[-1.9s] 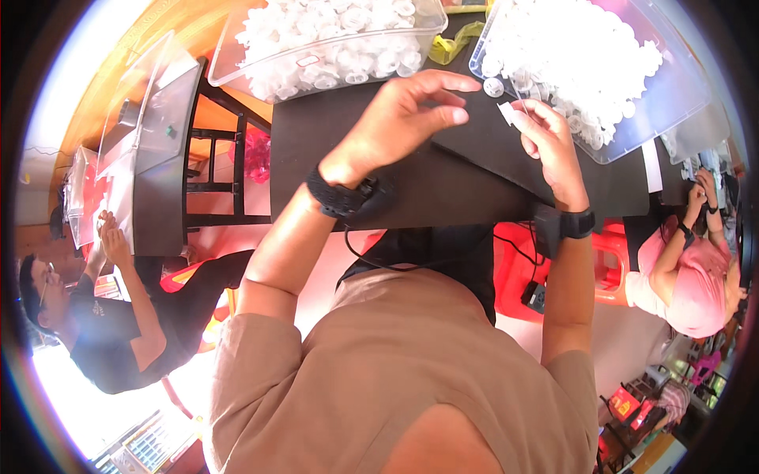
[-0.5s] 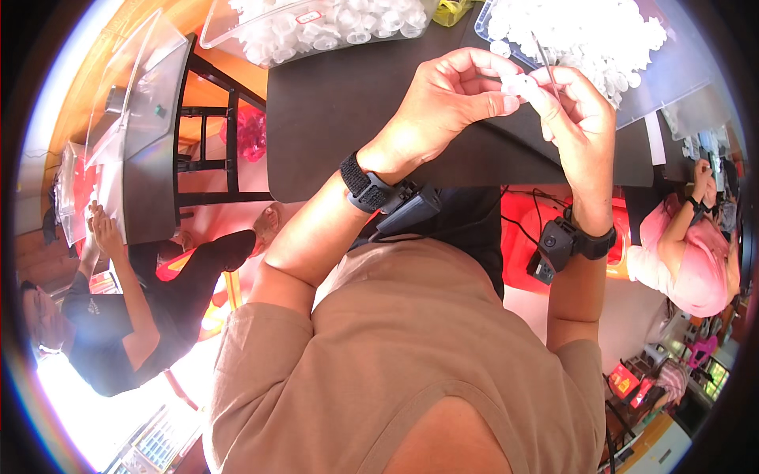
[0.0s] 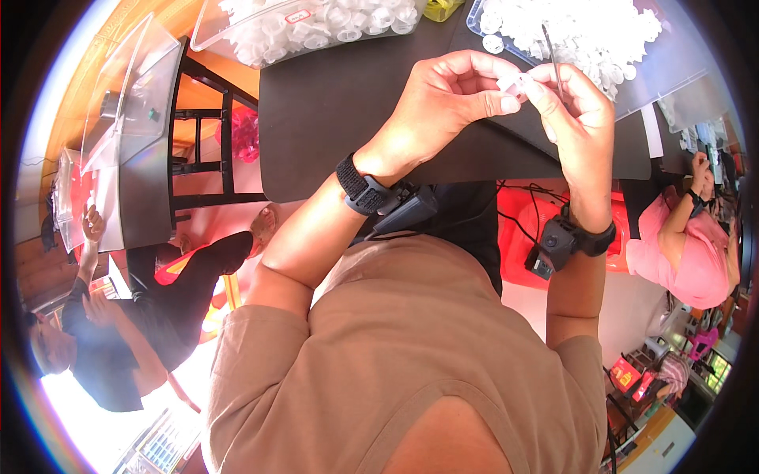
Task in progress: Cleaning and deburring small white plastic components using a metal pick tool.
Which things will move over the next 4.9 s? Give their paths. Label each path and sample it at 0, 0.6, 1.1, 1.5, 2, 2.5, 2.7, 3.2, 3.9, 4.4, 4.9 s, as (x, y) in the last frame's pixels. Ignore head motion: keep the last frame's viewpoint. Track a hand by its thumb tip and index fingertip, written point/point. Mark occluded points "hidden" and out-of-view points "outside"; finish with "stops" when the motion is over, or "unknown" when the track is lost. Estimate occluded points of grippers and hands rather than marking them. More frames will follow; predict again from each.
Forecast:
thin metal pick tool: (553, 59) (528, 95) (527, 95) (527, 93) (529, 95) (532, 92) (530, 85) (536, 82) (523, 75) (537, 59) (528, 68)
small white plastic component: (514, 84) (498, 64) (499, 62) (499, 62) (501, 64) (507, 63) (506, 63) (511, 53) (507, 68) (500, 56) (506, 55)
left hand: (512, 104)/(516, 77) (496, 85)/(499, 52) (498, 86)/(498, 49) (496, 84)/(498, 49) (498, 87)/(501, 51) (503, 87)/(504, 50) (503, 86)/(505, 48) (504, 77)/(505, 42) (504, 89)/(509, 55) (493, 74)/(500, 49) (499, 69)/(505, 42)
right hand: (534, 82)/(526, 79) (540, 121)/(528, 98) (539, 116)/(526, 82) (537, 115)/(525, 80) (539, 117)/(526, 82) (546, 116)/(532, 81) (550, 118)/(533, 81) (552, 110)/(540, 70) (566, 116)/(535, 74) (577, 101)/(547, 56) (567, 108)/(542, 67)

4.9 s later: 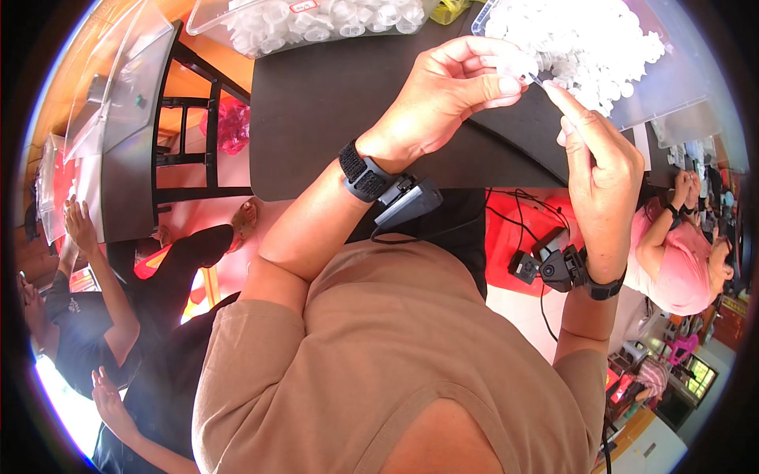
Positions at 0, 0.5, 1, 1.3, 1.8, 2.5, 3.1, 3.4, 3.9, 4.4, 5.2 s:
thin metal pick tool: (540, 83) (538, 84) (537, 83) (537, 83) (536, 85) (561, 81) (549, 87) (541, 85) (534, 89) (531, 93) (551, 103)
small white plastic component: (518, 68) (520, 72) (520, 71) (520, 71) (520, 75) (517, 64) (521, 71) (520, 72) (516, 78) (512, 84) (531, 66)
left hand: (510, 81)/(518, 54) (509, 87)/(516, 58) (512, 88)/(516, 57) (513, 88)/(515, 59) (515, 93)/(517, 62) (509, 80)/(520, 54) (515, 85)/(523, 55) (515, 87)/(522, 57) (510, 89)/(520, 60) (508, 98)/(520, 74) (529, 89)/(529, 54)
right hand: (572, 125)/(555, 84) (572, 127)/(553, 88) (568, 127)/(552, 87) (568, 130)/(552, 87) (569, 129)/(548, 87) (579, 111)/(557, 78) (580, 124)/(556, 81) (575, 116)/(551, 76) (567, 113)/(542, 79) (562, 115)/(541, 94) (559, 125)/(550, 91)

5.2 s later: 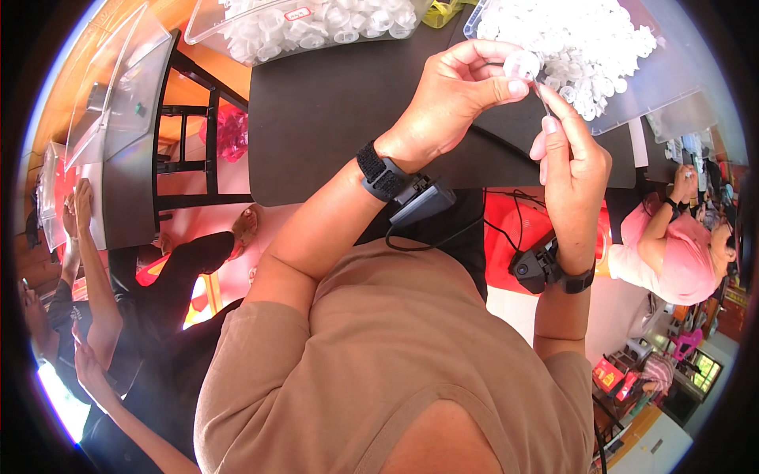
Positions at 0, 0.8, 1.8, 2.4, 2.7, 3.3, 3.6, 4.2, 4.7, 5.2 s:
thin metal pick tool: (542, 101) (534, 115) (529, 103) (520, 105) (520, 104) (516, 108) (514, 108) (564, 102) (546, 72) (555, 91)
small white plastic component: (522, 65) (516, 84) (507, 80) (511, 86) (511, 87) (507, 99) (507, 100) (505, 70) (522, 80) (521, 77)
left hand: (520, 88)/(519, 53) (511, 100)/(517, 72) (502, 100)/(507, 66) (504, 105)/(511, 71) (504, 108)/(512, 73) (500, 114)/(512, 90) (499, 114)/(511, 92) (493, 76)/(502, 54) (510, 87)/(522, 66) (514, 91)/(520, 60)
right hand: (551, 122)/(541, 89) (549, 137)/(544, 111) (549, 136)/(537, 100) (544, 140)/(531, 103) (546, 141)/(531, 104) (552, 147)/(534, 114) (550, 145)/(538, 114) (572, 132)/(561, 101) (539, 95)/(542, 69) (561, 113)/(554, 91)

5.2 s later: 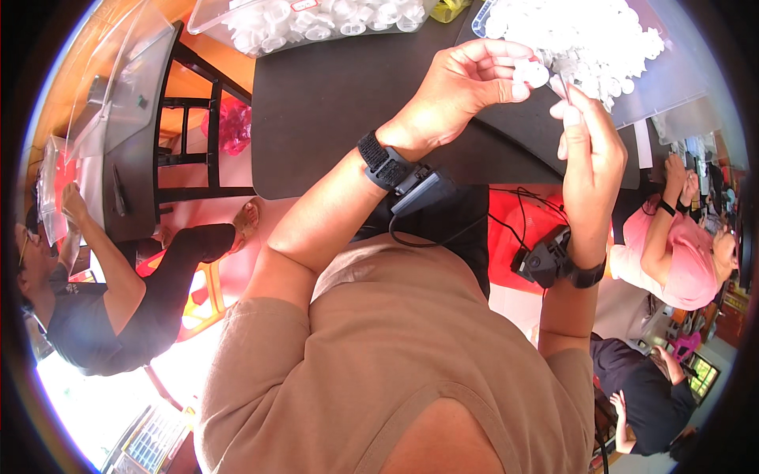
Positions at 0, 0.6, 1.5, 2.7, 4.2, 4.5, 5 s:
thin metal pick tool: (565, 89) (537, 90) (537, 92) (568, 101) (578, 91) (570, 90) (565, 88)
small white plastic component: (530, 73) (528, 73) (531, 75) (526, 70) (546, 62) (546, 65) (544, 69)
left hand: (523, 88)/(529, 57) (522, 94)/(528, 59) (527, 95)/(532, 64) (515, 81)/(523, 52) (542, 73)/(551, 46) (545, 77)/(548, 50) (542, 79)/(545, 54)
right hand: (570, 112)/(563, 89) (564, 131)/(549, 88) (565, 132)/(547, 88) (574, 127)/(574, 115) (602, 134)/(587, 86) (607, 137)/(582, 84) (594, 134)/(575, 91)

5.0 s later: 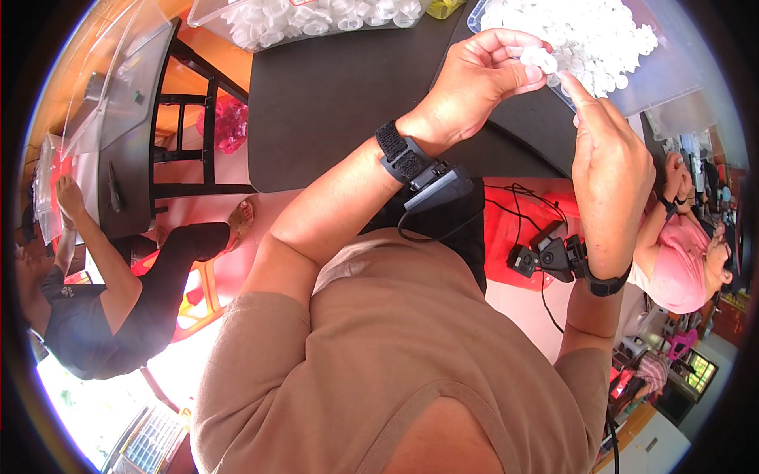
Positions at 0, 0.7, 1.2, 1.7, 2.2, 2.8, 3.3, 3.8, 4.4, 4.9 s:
thin metal pick tool: (560, 79) (543, 75) (546, 65) (514, 55) (511, 62) (548, 60) (547, 72) (534, 78) (506, 101) (505, 100)
small white plastic component: hidden hidden (489, 44) (490, 52) (482, 69) (513, 81) (507, 85) (494, 76) (484, 74) (483, 72)
left hand: (537, 71)/(540, 47) (524, 68)/(528, 46) outside (441, 22)/outside (479, 73)/(489, 60) (503, 90)/(508, 72) (502, 99)/(508, 75) (494, 93)/(497, 67) (483, 89)/(486, 65) (482, 88)/(484, 63)
right hand: (588, 124)/(569, 81) (574, 113)/(556, 80) (540, 64)/(541, 50) (495, 57)/(494, 52) (503, 82)/(490, 74) (525, 82)/(525, 70) (522, 88)/(526, 77) (537, 102)/(525, 91) (514, 119)/(506, 91) (514, 118)/(505, 90)

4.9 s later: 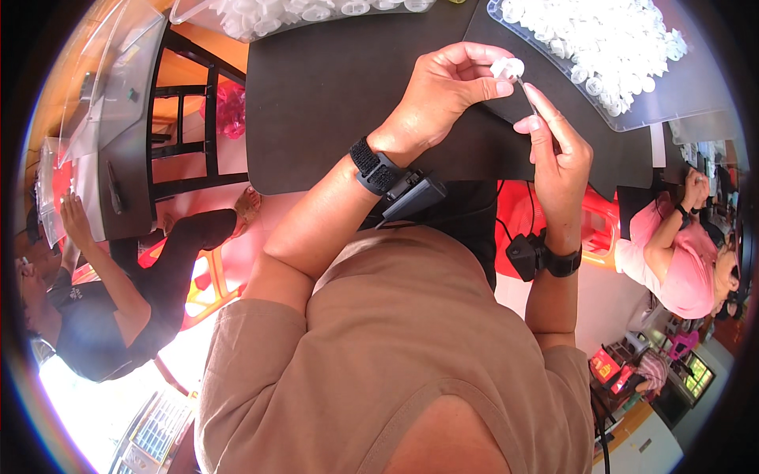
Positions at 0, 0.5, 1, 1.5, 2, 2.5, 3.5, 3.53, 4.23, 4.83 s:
thin metal pick tool: (529, 100) (527, 99) (529, 101) (531, 100) (528, 91) (521, 91) (532, 82) (532, 82) (528, 86) (560, 81)
small white plastic component: (506, 69) (508, 70) (510, 71) (512, 72) (512, 75) (508, 84) (512, 69) (512, 69) (513, 76) (516, 63)
right hand: (538, 121)/(529, 89) (537, 120)/(529, 88) (538, 119)/(529, 89) (542, 120)/(532, 88) (549, 125)/(533, 86) (550, 121)/(530, 91) (565, 123)/(543, 82) (565, 123)/(542, 82) (558, 123)/(535, 83) (572, 114)/(560, 78)

